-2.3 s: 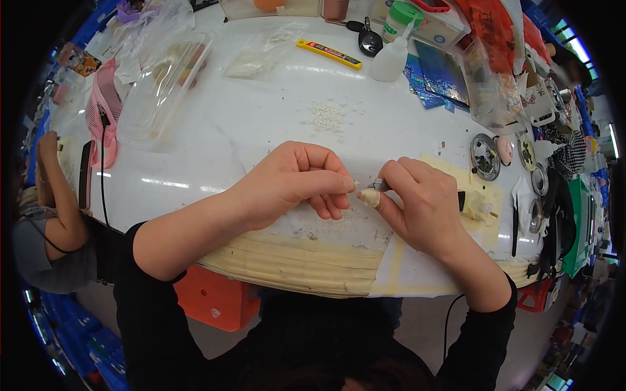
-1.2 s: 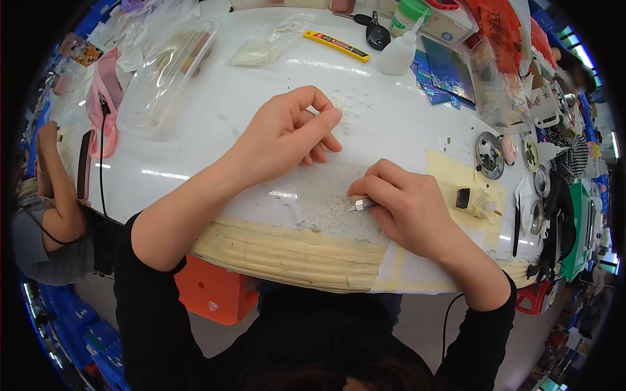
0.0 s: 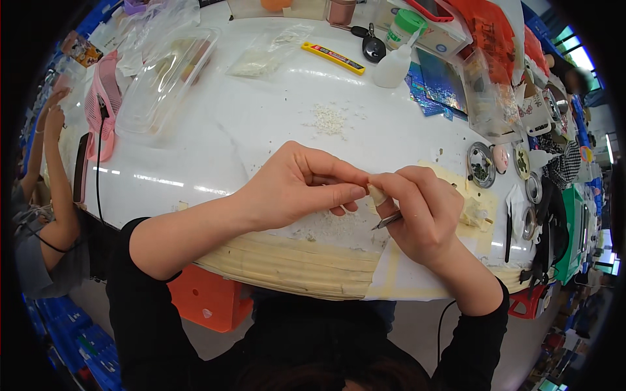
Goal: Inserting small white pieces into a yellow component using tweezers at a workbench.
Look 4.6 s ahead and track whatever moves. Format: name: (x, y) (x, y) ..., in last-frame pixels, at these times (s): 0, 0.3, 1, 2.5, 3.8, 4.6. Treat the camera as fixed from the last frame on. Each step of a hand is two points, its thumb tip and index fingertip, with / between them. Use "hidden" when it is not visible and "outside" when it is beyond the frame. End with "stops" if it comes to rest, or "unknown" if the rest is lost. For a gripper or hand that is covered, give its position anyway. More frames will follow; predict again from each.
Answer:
metal craft knife: (391, 218) (399, 223) (406, 194) (388, 185) (381, 190) (380, 189)
left hand: (354, 194)/(367, 183) (353, 185)/(361, 181) (352, 181)/(357, 182) (347, 193)/(352, 188) (352, 195)/(351, 198) (349, 200)/(350, 198)
right hand: (384, 196)/(380, 176) (391, 205)/(372, 176) (388, 199)/(378, 172) (368, 200)/(384, 183) (367, 201)/(389, 192) (367, 200)/(386, 194)

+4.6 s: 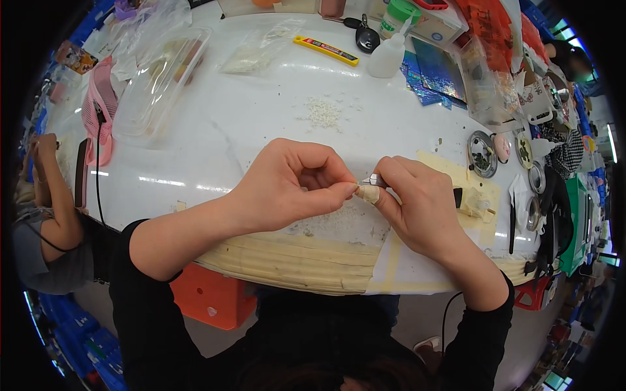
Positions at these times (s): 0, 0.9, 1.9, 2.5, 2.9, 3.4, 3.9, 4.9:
metal craft knife: (379, 181) (377, 185) (395, 181) (401, 206) (379, 174) (377, 176) (376, 176) (402, 192)
tiny white piece: (357, 185) (358, 189) (355, 182) (358, 182) (357, 171) (360, 178) (360, 178) (359, 184)
left hand: (346, 193)/(347, 192) (342, 194)/(347, 192) (350, 181)/(344, 190) (350, 181)/(349, 186) (345, 175)/(349, 177) (345, 185)/(354, 182) (345, 186)/(355, 182) (351, 187)/(351, 191)
right hand: (365, 193)/(385, 186) (369, 195)/(382, 188) (379, 193)/(378, 177) (379, 197)/(364, 172) (357, 195)/(380, 176) (358, 190)/(383, 181) (361, 189)/(381, 183) (392, 194)/(366, 169)

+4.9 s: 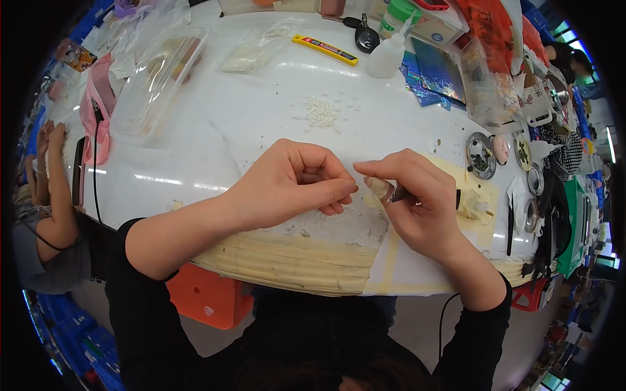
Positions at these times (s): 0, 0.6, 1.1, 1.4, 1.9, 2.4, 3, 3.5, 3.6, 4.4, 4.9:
metal craft knife: (399, 194) (400, 205) (406, 208) (407, 204) (408, 203) (402, 200) (379, 181) stops
left hand: (348, 188)/(348, 192) (347, 190)/(350, 192) (349, 184)/(357, 188) (349, 184)/(353, 184) (347, 190)/(353, 183) (342, 193)/(349, 184) (340, 191)/(353, 181) stops
right hand: (390, 195)/(364, 169) (383, 198)/(365, 184) (382, 199)/(367, 185) (378, 197)/(372, 183) (382, 194)/(374, 181) (374, 198)/(376, 184) (357, 193)/(383, 183) stops

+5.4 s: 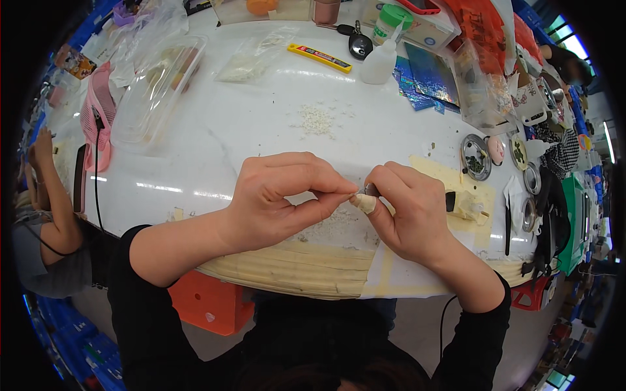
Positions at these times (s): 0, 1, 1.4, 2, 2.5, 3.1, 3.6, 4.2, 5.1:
metal craft knife: (372, 190) (365, 210) (374, 187) (371, 190) (375, 194) (384, 223) (395, 208) (375, 206) (362, 194)
tiny white piece: (356, 193) (352, 181) (356, 192) (355, 194) (353, 181) (343, 170) (340, 165) (316, 119) hidden
left hand: (334, 196)/(350, 189) (329, 192)/(342, 184) (334, 196)/(345, 191) (334, 198)/(347, 191) (331, 188)/(343, 180) (330, 181)/(332, 176) (330, 175)/(330, 169) (308, 122)/(307, 119) (331, 168)/(332, 165)
right hand: (360, 200)/(374, 193) (343, 221)/(369, 203) (346, 201)/(377, 191) (352, 202)/(375, 192) (350, 205)/(379, 196) (365, 209)/(348, 180) (375, 196)/(364, 184) (370, 214)/(362, 204) (368, 200)/(362, 189)

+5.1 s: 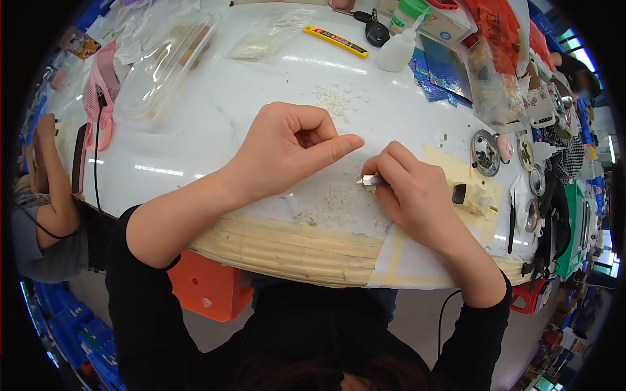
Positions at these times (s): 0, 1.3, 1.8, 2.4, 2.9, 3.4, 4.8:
metal craft knife: (374, 180) (407, 184) (400, 189) (393, 203) (403, 186) (381, 173) (383, 178)
left hand: (345, 150)/(345, 148) (359, 175)/(358, 178) (359, 180)/(362, 176) (361, 181)/(367, 178) (357, 175)/(361, 173) (346, 179)/(363, 172) (344, 180)/(363, 174)
right hand: (379, 186)/(373, 175) (390, 186)/(379, 169) (383, 185)/(382, 170) (385, 185)/(380, 167) (384, 186)/(375, 157) (364, 186)/(387, 175) (366, 187)/(386, 181)

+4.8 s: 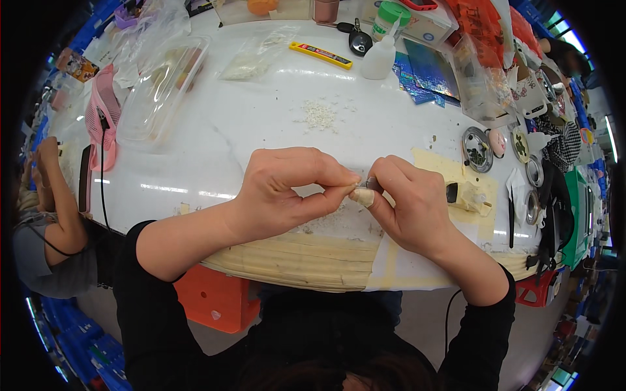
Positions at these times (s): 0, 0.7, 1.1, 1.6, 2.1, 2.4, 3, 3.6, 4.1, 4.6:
metal craft knife: (373, 184) (392, 204) (398, 194) (383, 172) (376, 177) (372, 180) (370, 184) (394, 194) (391, 194) (378, 175)
left hand: (334, 188)/(351, 182) (347, 176)/(352, 181) (348, 183)/(352, 181) (337, 183)/(342, 175) (339, 189)/(342, 184) (339, 191)/(340, 187) (337, 189)/(338, 188) (347, 182)/(341, 190) (350, 190)/(350, 189) (343, 186)/(340, 188)
right hand: (357, 194)/(376, 186) (381, 189)/(360, 171) (378, 190)/(367, 173) (365, 191)/(375, 168) (365, 188)/(387, 180) (367, 189)/(384, 181) (367, 193)/(383, 186) (378, 195)/(366, 181) (372, 195)/(370, 181) (361, 195)/(381, 177)

